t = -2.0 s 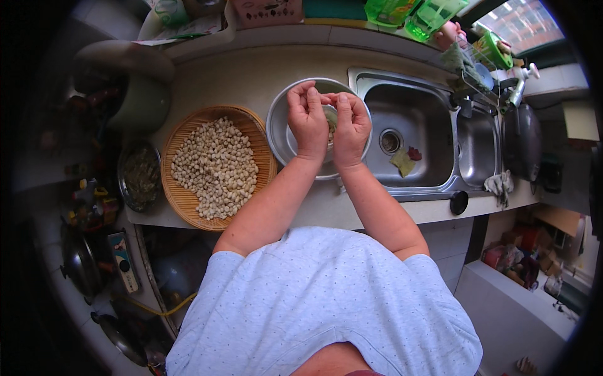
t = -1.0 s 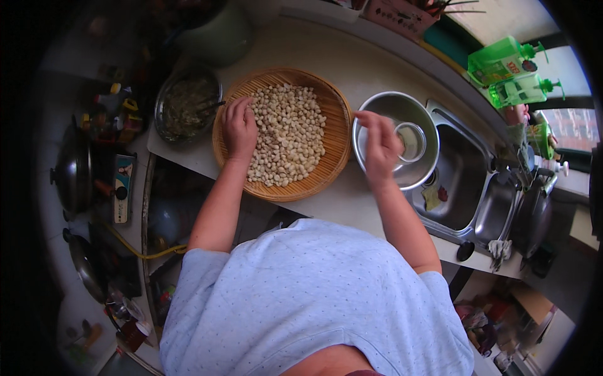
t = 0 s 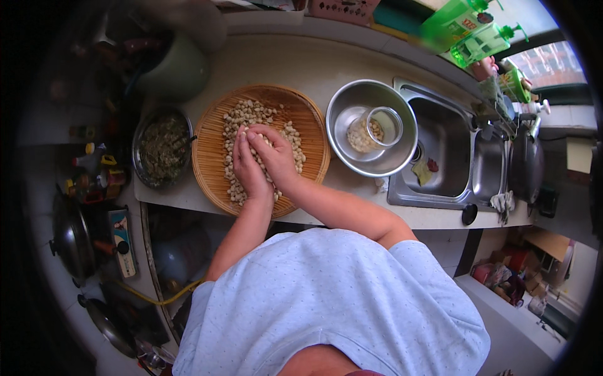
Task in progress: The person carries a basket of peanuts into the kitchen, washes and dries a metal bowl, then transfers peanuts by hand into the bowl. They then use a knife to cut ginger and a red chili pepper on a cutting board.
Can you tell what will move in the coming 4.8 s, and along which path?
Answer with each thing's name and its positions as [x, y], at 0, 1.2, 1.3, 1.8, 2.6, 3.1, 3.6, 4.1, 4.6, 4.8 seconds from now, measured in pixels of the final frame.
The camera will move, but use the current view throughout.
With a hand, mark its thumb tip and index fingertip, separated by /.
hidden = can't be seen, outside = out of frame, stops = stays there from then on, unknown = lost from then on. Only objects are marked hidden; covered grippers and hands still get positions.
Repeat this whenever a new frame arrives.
handfuls of peeled peanuts: [257, 144] [389, 103] [388, 103] [371, 135] [371, 135] [371, 135] [371, 135] [371, 135] [383, 110] [389, 111]
left hand: [238, 133]/[244, 123] [407, 95]/[408, 101] [409, 96]/[410, 103] [405, 103]/[404, 112] [409, 150]/[409, 141] [255, 159]/[252, 148] [236, 163]/[241, 153] [295, 136]/[299, 123] [394, 94]/[399, 96] [400, 94]/[403, 100]
right hand: [252, 139]/[250, 133] [421, 104]/[422, 99] [422, 103]/[423, 99] [422, 104]/[415, 102] [411, 134]/[409, 129] [338, 155]/[334, 146] [252, 160]/[252, 154] [306, 134]/[306, 123] [415, 106]/[413, 101] [418, 108]/[416, 105]

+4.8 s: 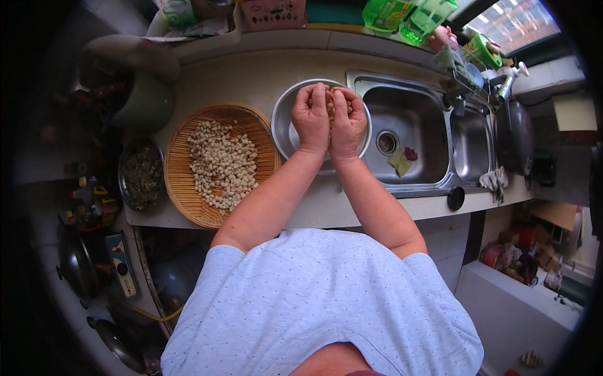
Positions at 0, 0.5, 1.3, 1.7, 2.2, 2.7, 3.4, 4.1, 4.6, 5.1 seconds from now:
clear plastic jar: [321, 134] [321, 134] [321, 134] [317, 139] [329, 132] [329, 132] [329, 132] [329, 132] [318, 128] [317, 122]
handfuls of peeled peanuts: [331, 106] [319, 142] [319, 142] [315, 142] [330, 132] [330, 132] [330, 132] [330, 132] [318, 126] [317, 120]
left hand: [317, 87]/[324, 91] [307, 98]/[315, 111] [283, 119]/[283, 102] [223, 177]/[223, 164] [231, 222]/[211, 192] [221, 209]/[201, 181] [260, 149]/[259, 125] [315, 129]/[325, 111] [277, 142]/[280, 126] [301, 155]/[282, 117]
right hand: [338, 95]/[336, 93] [323, 116]/[318, 119] [326, 131]/[313, 113] [322, 143]/[295, 129] [247, 214]/[241, 189] [241, 188]/[226, 163] [269, 147]/[264, 125] [332, 119]/[332, 112] [310, 140]/[320, 96] [305, 140]/[314, 87]

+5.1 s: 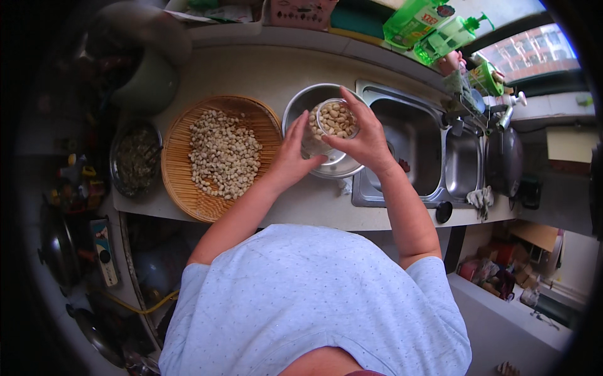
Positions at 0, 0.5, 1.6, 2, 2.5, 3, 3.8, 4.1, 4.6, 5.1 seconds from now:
round bamboo basket: [223, 158] [223, 158] [223, 158] [223, 158] [223, 158] [223, 158] [223, 158] [223, 158] [222, 170] [233, 224]
clear plastic jar: [332, 122] [336, 120] [337, 119] [337, 119] [337, 119] [338, 118] [339, 125] [359, 132] stops
handfuls of peeled peanuts: [334, 120] [337, 118] [328, 119] [341, 105] [350, 111] [345, 114] [340, 122] [362, 131] stops
left hand: [320, 153]/[305, 113] [238, 176]/[230, 152] [240, 177]/[235, 154] [331, 114]/[337, 91] [343, 104]/[349, 86] [303, 143]/[305, 129] [273, 172]/[274, 157] [188, 209]/[175, 203] [209, 234]/[206, 223] [241, 277]/[235, 264]
right hand: [329, 139]/[345, 88] [333, 128]/[350, 90] [244, 174]/[239, 157] [343, 113]/[339, 93] [366, 100]/[362, 93] [337, 124]/[359, 85] [337, 136]/[348, 104] [291, 196]/[292, 188] [272, 209]/[268, 198] [289, 241]/[282, 230]

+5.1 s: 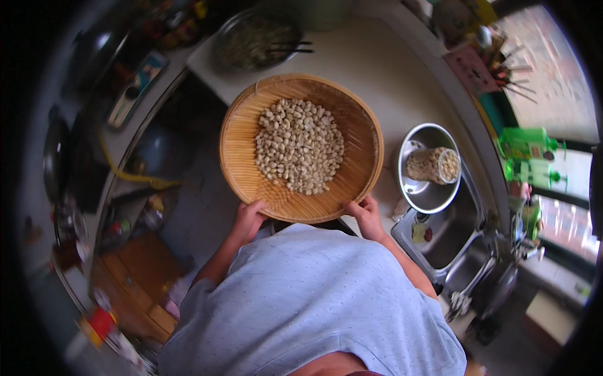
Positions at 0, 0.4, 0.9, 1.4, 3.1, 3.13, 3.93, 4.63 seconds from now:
round bamboo basket: [301, 149] [248, 208] [164, 305] [141, 327] [168, 373] [162, 370] hidden hidden
stainless steel mixing bowl: [429, 168] [429, 168] [429, 168] [429, 168] [429, 168] [429, 168] [429, 168] [434, 143]
clear plastic jar: [433, 165] [433, 165] [433, 165] [433, 165] [433, 165] [433, 165] [433, 165] [447, 136]
handfuls of peeled peanuts: [434, 165] [434, 165] [434, 165] [434, 165] [434, 165] [434, 165] [434, 165] [454, 136]
left hand: [270, 200]/[272, 184] [248, 267]/[246, 252] [192, 326]/[190, 321] [155, 332]/[156, 330] [182, 368]/[181, 365] [180, 364]/[179, 361] [284, 188]/[290, 193] [414, 134]/[408, 116]
right hand: [349, 201]/[348, 188] [307, 228]/[303, 212] [228, 298]/[228, 291] [204, 312]/[206, 306] [211, 319]/[211, 314] [210, 315]/[209, 310] [444, 182]/[471, 180] [454, 139]/[483, 127]

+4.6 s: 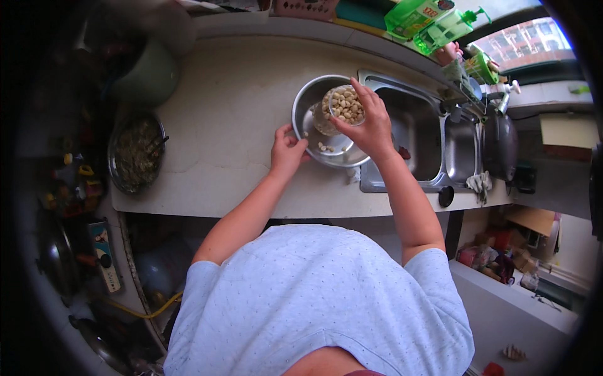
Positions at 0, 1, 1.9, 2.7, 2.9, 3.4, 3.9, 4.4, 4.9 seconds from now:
stainless steel mixing bowl: [336, 122] [354, 130] [354, 130] [354, 130] [354, 130] [333, 128] [331, 112] [338, 104] [338, 104]
clear plastic jar: [339, 110] [311, 129] [337, 113] [328, 100] [345, 64] [360, 60] [368, 61] stops
handfuls of peeled peanuts: [343, 107] [318, 127] [372, 133] [372, 133] [372, 133] [332, 129] [326, 119] stops
round white cutting board: [155, 21] [155, 21] [155, 21] [155, 21] [155, 21] [155, 21] [155, 21] [148, 37] [161, 48]
left hand: [306, 142]/[292, 126] [312, 136]/[276, 100] [352, 141]/[354, 87] [283, 103]/[294, 99] [283, 112]/[280, 102] [315, 157]/[308, 148] [309, 145]/[296, 140] [185, 218]/[184, 207] [153, 205]/[156, 198]
right hand: [338, 120]/[356, 81] [340, 114]/[323, 110] [393, 109]/[377, 88] [354, 125]/[371, 77] [370, 85]/[385, 52] [361, 60]/[388, 40] [364, 96]/[367, 77] [137, 24]/[148, 7] [144, 30]/[159, 21]

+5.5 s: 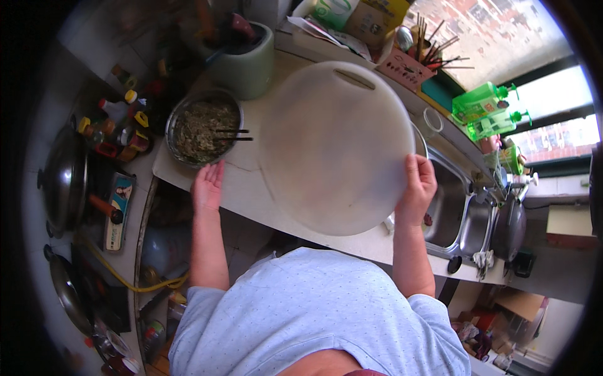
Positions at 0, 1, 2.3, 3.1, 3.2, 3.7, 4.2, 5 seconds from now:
round white cutting board: [336, 148] [295, 166] [299, 178] stops
red chili pepper: hidden hidden hidden [341, 210] [306, 196] [288, 181] stops
piece of ginger: hidden hidden hidden [375, 226] [351, 213] [330, 192] [343, 183] [346, 183]
kitchen cleaver with dark red handle: [241, 27] [241, 27] [241, 27] [241, 27] [241, 27] [240, 29] [244, 19] [363, 165]
left hand: [206, 165]/[211, 162] [235, 181]/[228, 173] [307, 264]/[299, 253] [356, 219]/[355, 212] [319, 206]/[319, 198] [248, 44]/[236, 28] outside [342, 201]/[345, 190]
right hand: [412, 156]/[405, 159] [409, 184]/[404, 187] [531, 149]/[532, 148] [372, 234]/[373, 212] [347, 220]/[347, 198] [337, 206]/[339, 188] [353, 200]/[353, 189] [372, 200]/[372, 179]

